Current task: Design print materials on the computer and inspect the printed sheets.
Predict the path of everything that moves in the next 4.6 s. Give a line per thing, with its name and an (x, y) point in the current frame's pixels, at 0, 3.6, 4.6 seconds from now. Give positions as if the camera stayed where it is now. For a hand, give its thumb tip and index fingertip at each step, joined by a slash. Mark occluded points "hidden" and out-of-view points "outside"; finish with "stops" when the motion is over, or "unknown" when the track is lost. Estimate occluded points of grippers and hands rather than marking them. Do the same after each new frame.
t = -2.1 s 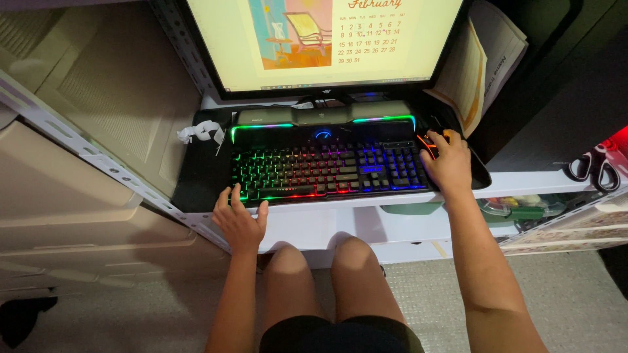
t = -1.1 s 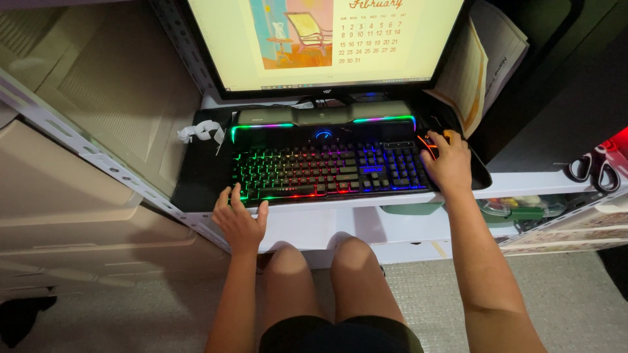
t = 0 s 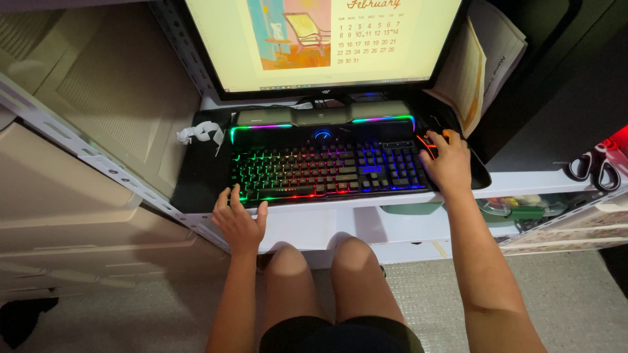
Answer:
black mouse with orange-red lights: (437, 145) (446, 135) (440, 137)
left hand: (267, 204)/(237, 185) (324, 253)/(306, 262) (280, 195)/(239, 170)
right hand: (423, 150)/(429, 131) (431, 143)/(440, 121) (427, 142)/(433, 125)

